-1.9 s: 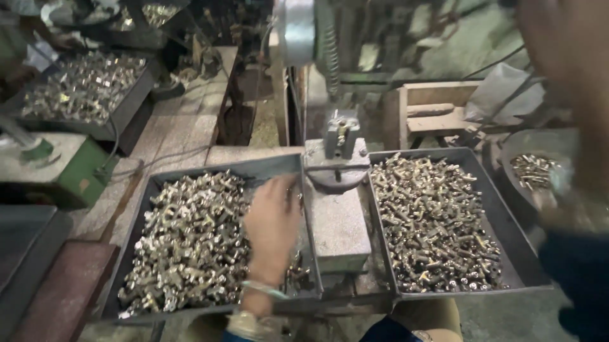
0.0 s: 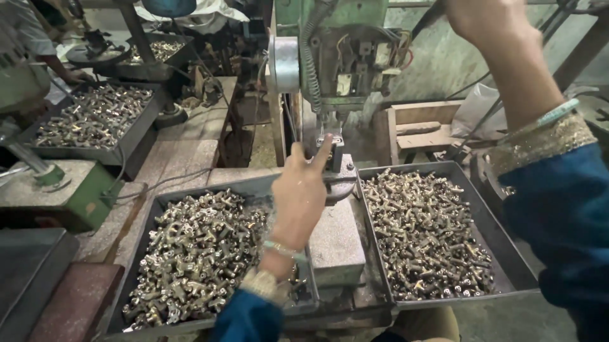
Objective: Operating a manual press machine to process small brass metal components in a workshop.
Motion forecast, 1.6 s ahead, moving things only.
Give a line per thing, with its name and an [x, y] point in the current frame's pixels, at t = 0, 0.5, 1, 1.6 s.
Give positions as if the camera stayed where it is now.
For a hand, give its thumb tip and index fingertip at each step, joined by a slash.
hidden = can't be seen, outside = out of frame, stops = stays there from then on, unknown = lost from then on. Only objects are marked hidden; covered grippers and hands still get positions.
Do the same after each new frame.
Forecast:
black press lever handle: hidden [395, 106] [405, 78] [422, 32]
small brass fitting: [334, 142] [327, 153] [326, 152] hidden
small brass fitting: hidden hidden [270, 256] [289, 220]
left hand: [307, 169]/[327, 138] [266, 287]/[271, 259] [266, 266]/[269, 252] [304, 209]/[302, 189]

